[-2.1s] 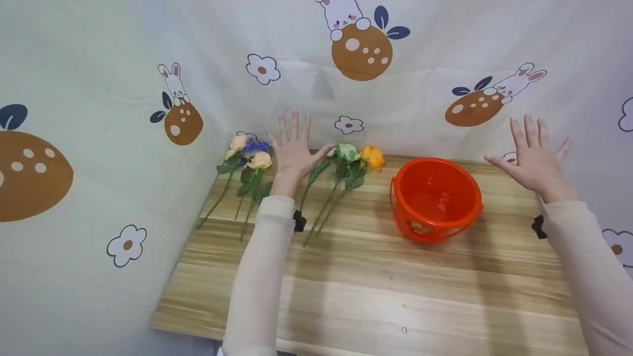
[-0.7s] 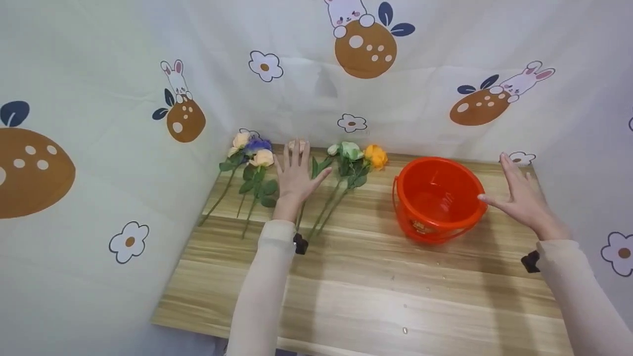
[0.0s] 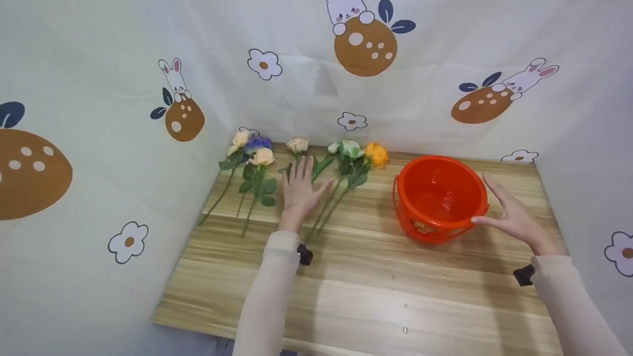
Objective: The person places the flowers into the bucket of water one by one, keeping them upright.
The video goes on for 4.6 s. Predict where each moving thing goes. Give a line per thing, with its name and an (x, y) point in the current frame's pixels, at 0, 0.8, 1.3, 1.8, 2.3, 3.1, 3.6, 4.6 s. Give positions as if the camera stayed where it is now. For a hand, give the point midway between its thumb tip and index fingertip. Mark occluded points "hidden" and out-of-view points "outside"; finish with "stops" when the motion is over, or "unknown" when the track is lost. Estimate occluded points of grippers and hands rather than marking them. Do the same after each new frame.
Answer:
orange rose: (357, 179) (357, 179) (357, 179) (357, 179) (361, 179) (367, 181) (370, 168) (390, 140)
left hand: (317, 171) (327, 184) (336, 190) (340, 194) (344, 197) (350, 204) (357, 196) (376, 178)

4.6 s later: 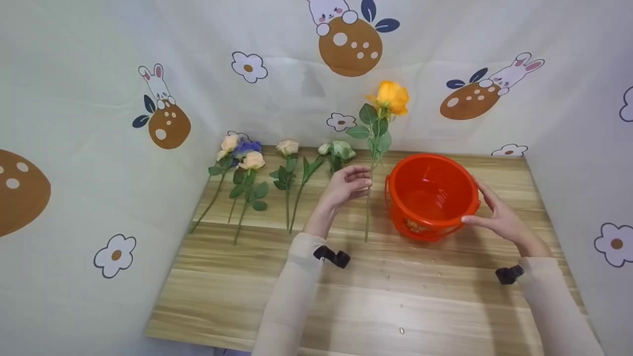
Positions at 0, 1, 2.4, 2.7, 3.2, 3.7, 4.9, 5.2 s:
orange rose: (379, 140) (403, 103) (457, 147) (461, 156) stops
left hand: (367, 179) (397, 153) (438, 187) (433, 195) (435, 193) (434, 184) (390, 163) (366, 164)

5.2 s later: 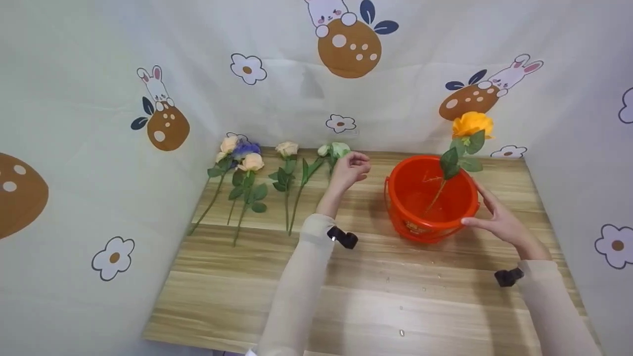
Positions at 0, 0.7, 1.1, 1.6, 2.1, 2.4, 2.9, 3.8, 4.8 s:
pale green rose: (333, 164) (333, 164) (333, 164) (333, 179) (339, 182) (341, 181) (345, 175) (365, 152) (403, 122)
left hand: (365, 166) (332, 180) (325, 186) (327, 194) (333, 198) (336, 193) (340, 185) (359, 164) (397, 137)

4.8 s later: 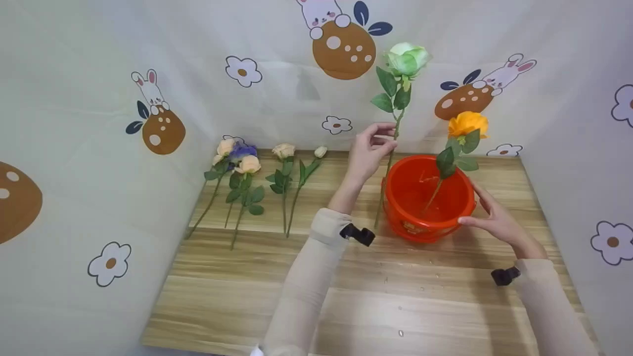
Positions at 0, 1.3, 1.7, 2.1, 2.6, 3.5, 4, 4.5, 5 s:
pale green rose: (398, 124) (428, 114) (428, 137) (428, 150) (435, 157) stops
left hand: (393, 137) (425, 127) (423, 149) (422, 163) (425, 172) (413, 163) (385, 161) (346, 169) (313, 181)

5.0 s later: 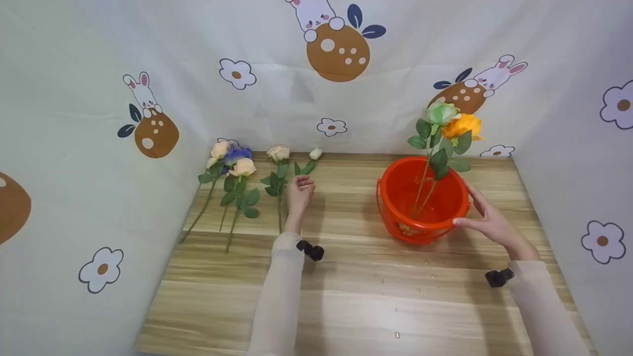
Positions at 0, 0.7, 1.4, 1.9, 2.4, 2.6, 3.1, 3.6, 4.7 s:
white tulip: (303, 173) (303, 173) (299, 189) (301, 191) (303, 189) (306, 185) (312, 177) (322, 169) (394, 138)
left hand: (308, 183) (286, 195) (290, 204) (295, 205) (300, 198) (302, 195) (308, 190) (318, 185) (390, 156)

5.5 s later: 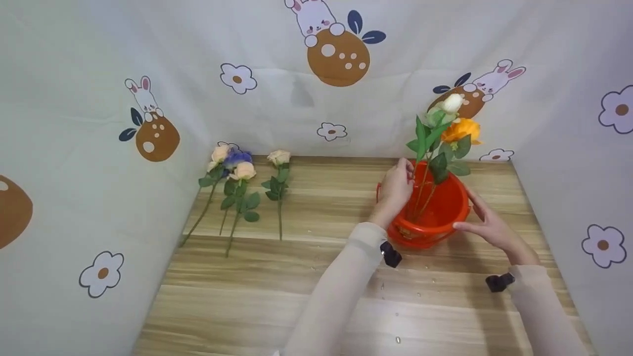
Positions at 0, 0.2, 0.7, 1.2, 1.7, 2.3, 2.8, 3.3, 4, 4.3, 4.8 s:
white tulip: (417, 161) (419, 166) (415, 174) (412, 179) stops
cream rose: (279, 189) (279, 189) (279, 189) (279, 189) (279, 189) (279, 189) (279, 189) (278, 191) (274, 189) (279, 183) (290, 164)
left hand: (408, 178) (407, 181) (405, 184) (388, 167) (319, 164) (272, 191) (274, 204) (274, 213) (275, 210) (279, 204) (291, 191)

